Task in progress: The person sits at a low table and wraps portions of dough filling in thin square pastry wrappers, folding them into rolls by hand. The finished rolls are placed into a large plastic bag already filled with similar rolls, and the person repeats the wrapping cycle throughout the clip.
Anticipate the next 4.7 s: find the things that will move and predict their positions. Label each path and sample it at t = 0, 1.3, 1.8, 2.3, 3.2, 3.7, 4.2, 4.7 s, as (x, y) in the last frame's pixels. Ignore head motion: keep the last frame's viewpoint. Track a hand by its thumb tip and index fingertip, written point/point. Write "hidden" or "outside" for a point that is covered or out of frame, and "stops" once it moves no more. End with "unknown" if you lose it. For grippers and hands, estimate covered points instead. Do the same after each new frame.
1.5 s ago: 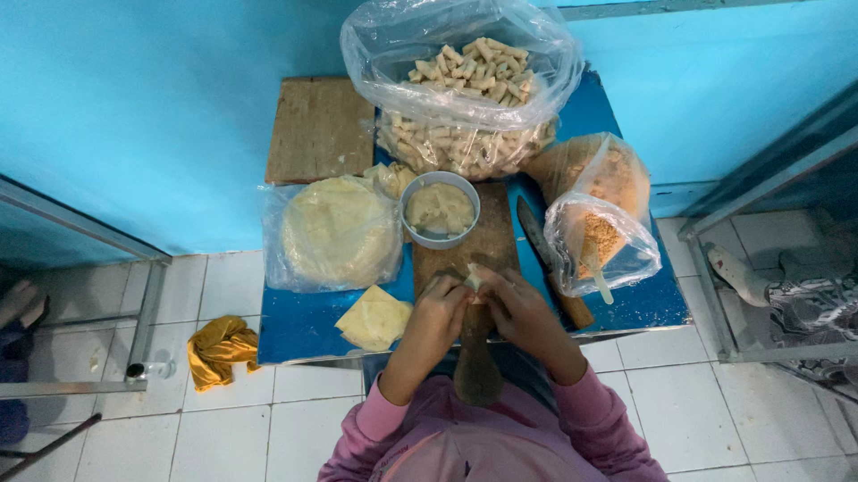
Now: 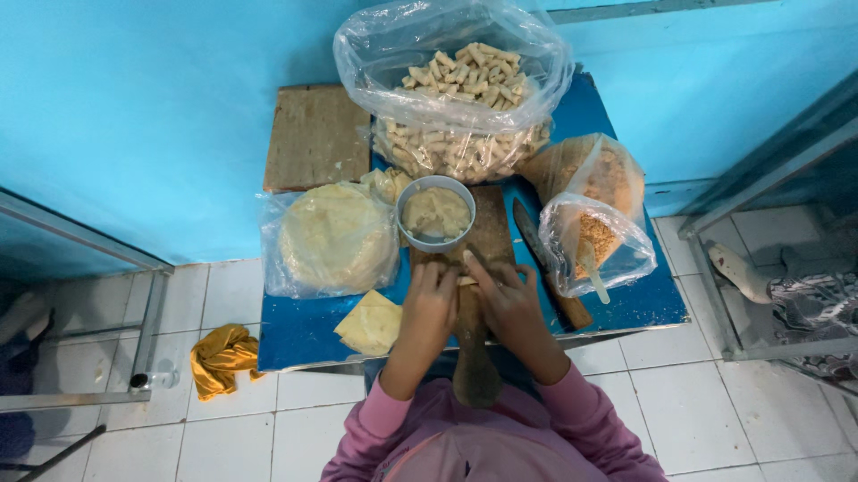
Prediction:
small rolled pastry: (466, 280) (460, 298) (455, 71) hidden hidden hidden hidden hidden
thin pastry wrapper: hidden hidden hidden (402, 320) (448, 303) (473, 294) (472, 303) (468, 303)
left hand: (454, 289)/(456, 268) (457, 310)/(452, 290) (383, 308)/(369, 288) (396, 317)/(390, 301) (422, 310)/(419, 305) (472, 295)/(466, 270) (459, 290)/(457, 279) (450, 296)/(449, 285)
right hand: (476, 289)/(471, 256) (458, 294)/(435, 252) (489, 162)/(523, 79) (452, 258)/(453, 245) (466, 317)/(454, 260) (487, 293)/(492, 248) (477, 291)/(475, 270) (462, 300)/(463, 266)

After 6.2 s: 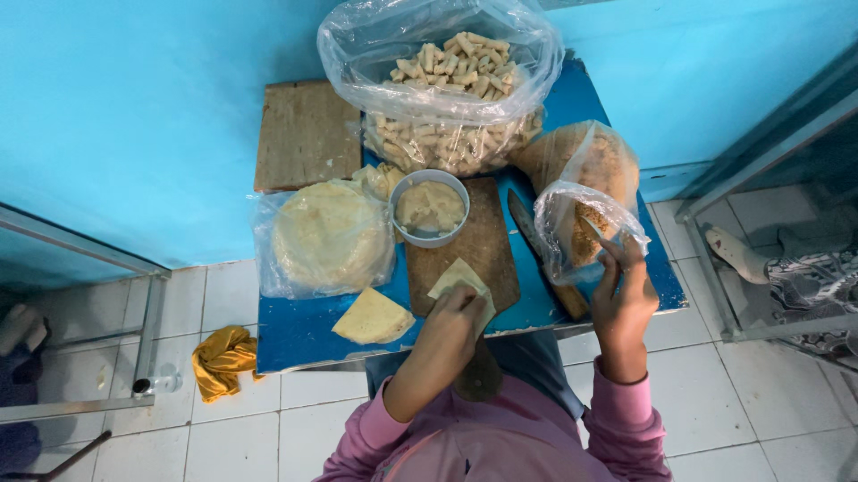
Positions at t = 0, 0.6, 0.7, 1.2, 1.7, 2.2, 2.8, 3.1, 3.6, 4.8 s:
thin pastry wrapper: (459, 281) (461, 281) (461, 281) (461, 281) (470, 279) (489, 283) (474, 291) (475, 290) (481, 290) (471, 280)
thin pastry wrapper: (480, 308) (462, 325) (428, 331) (362, 303) (374, 312) stops
pale plastic spoon: (603, 242) (606, 249) (612, 250) (571, 280) (543, 283) (549, 283) (496, 295) (525, 287) (591, 262) (591, 262)
left hand: (469, 327)/(484, 301) (459, 328)/(467, 310) (419, 324)/(421, 305) (426, 302)/(416, 289) (457, 285)/(453, 277) (471, 284)/(468, 277) (455, 299)/(451, 289) (456, 297)/(454, 286) (464, 299)/(468, 285) (467, 305)/(468, 296)
right hand: (610, 253)/(624, 234) (639, 256)/(659, 241) (654, 261)/(675, 250) (624, 285)/(646, 269) (592, 284)/(607, 266) (595, 284)/(610, 267) (530, 307)/(538, 303) (565, 321)/(579, 320) (539, 288)/(555, 277) (483, 311)/(491, 278)

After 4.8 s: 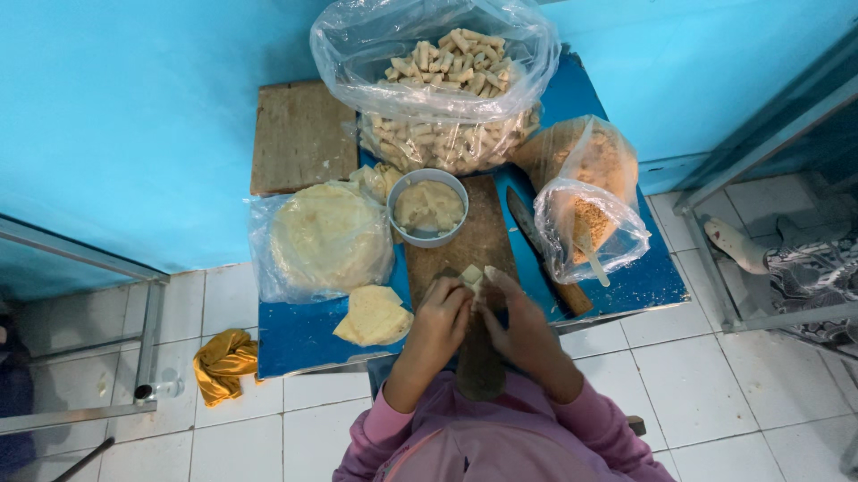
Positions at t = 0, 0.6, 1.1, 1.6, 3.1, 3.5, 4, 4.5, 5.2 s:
thin pastry wrapper: (472, 278) (472, 277) (471, 278) (471, 274) (474, 270) (455, 99) hidden hidden hidden
thin pastry wrapper: (377, 313) (377, 313) (377, 313) (377, 313) (387, 313) (387, 311) (443, 269) (470, 292) (464, 294)
left hand: (468, 304)/(469, 295) (470, 299)/(470, 291) (467, 299)/(466, 291) (465, 293)/(465, 285) (371, 303)/(364, 287) (371, 300)/(360, 296) (436, 287)/(437, 273) (457, 330)/(470, 308) (457, 327)/(466, 306)
right hand: (484, 310)/(491, 276) (482, 306)/(485, 263) (482, 298)/(478, 276) (481, 294)/(477, 259) (479, 285)/(470, 242) (479, 192)/(488, 122) (452, 236)/(450, 235) (475, 279)/(466, 265) (487, 297)/(462, 274)

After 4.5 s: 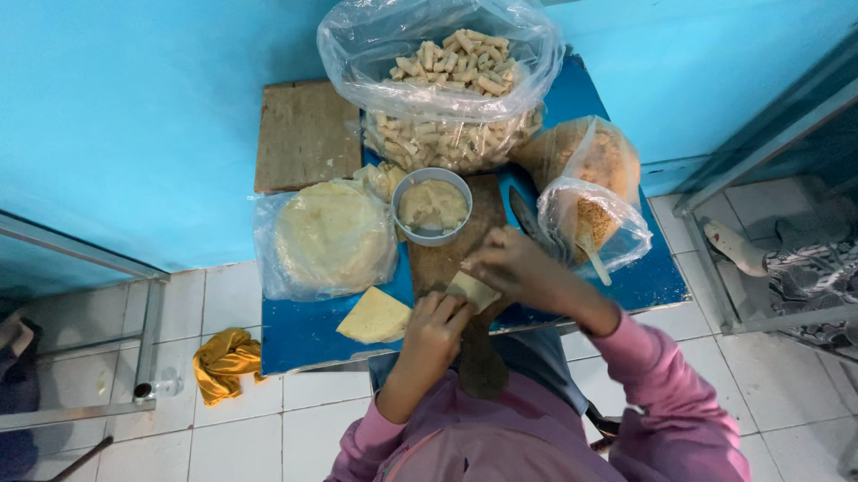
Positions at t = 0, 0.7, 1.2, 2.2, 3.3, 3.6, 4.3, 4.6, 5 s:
pale plastic spoon: (595, 258) (595, 258) (594, 259) (619, 247) (493, 294) (485, 294) (608, 254) (606, 263) (606, 263)
left hand: (459, 328)/(472, 307) (459, 325)/(468, 304) (450, 317)/(437, 295) (447, 304)/(441, 301) (444, 303)/(439, 293) (445, 302)/(440, 292) (454, 315)/(458, 300) (459, 313)/(461, 300) (460, 316)/(465, 300)
right hand: (478, 278)/(468, 264) (489, 296)/(464, 273) (588, 268)/(611, 250) (635, 250)/(661, 239) (527, 291)/(543, 275) (525, 298)/(542, 286) (599, 266)/(629, 259) (487, 309)/(500, 277) (479, 304)/(496, 276)

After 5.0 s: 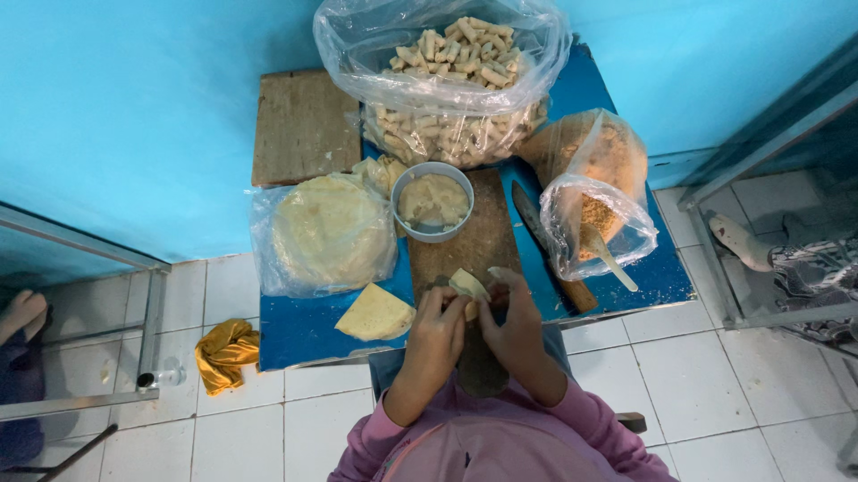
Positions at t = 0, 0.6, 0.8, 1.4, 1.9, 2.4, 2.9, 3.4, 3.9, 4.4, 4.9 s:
thin pastry wrapper: (468, 289) (463, 287) (463, 290) (461, 283) (461, 284) (459, 282) (460, 284) (457, 284) (449, 265) (490, 246) hidden
left hand: (460, 313)/(466, 297) (461, 311)/(464, 300) (463, 326)/(461, 305) (461, 312)/(463, 299) (455, 309)/(459, 296) (458, 306)/(458, 298) (454, 295)/(456, 287) (451, 292)/(452, 282) (399, 297)/(396, 287) (376, 295)/(370, 282) (374, 294)/(369, 280)
right hand: (480, 300)/(497, 272) (483, 320)/(483, 294) (478, 312)/(472, 294) (475, 310)/(475, 288) (474, 298)/(470, 282) (471, 303)/(464, 277) (468, 293)/(458, 260) (469, 291)/(458, 261) (464, 277)/(449, 243) (495, 248)/(470, 193) (440, 250)/(436, 225)

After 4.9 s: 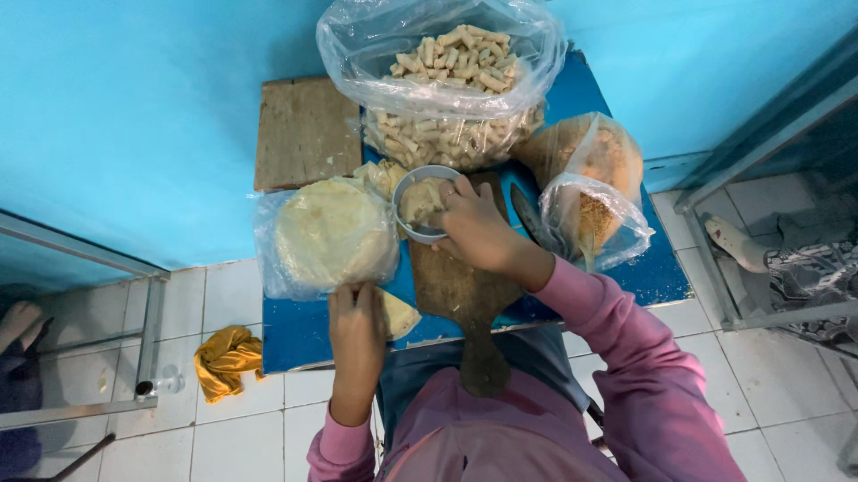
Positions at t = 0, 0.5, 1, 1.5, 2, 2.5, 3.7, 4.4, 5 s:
thin pastry wrapper: (394, 315) (393, 313) (389, 312) (464, 296) (479, 287) (468, 286) stops
pale plastic spoon: (589, 256) (589, 256) (589, 256) (589, 256) (589, 256) (589, 256) (614, 245) (635, 253) (503, 281)
left hand: (377, 295)/(372, 281) (372, 295)/(369, 285) (372, 304)/(369, 303) (463, 282)/(460, 266) (460, 295)/(443, 242) (455, 294)/(439, 248) (374, 293)/(372, 287) (374, 294)/(371, 288) (410, 297)/(406, 288)
right hand: (441, 252)/(437, 228) (440, 251)/(444, 237) (450, 248)/(453, 233) (473, 250)/(466, 213) (498, 289)/(478, 265) (470, 304)/(472, 260) (610, 250)/(628, 238) (643, 258)/(670, 248) (522, 289)/(536, 268)

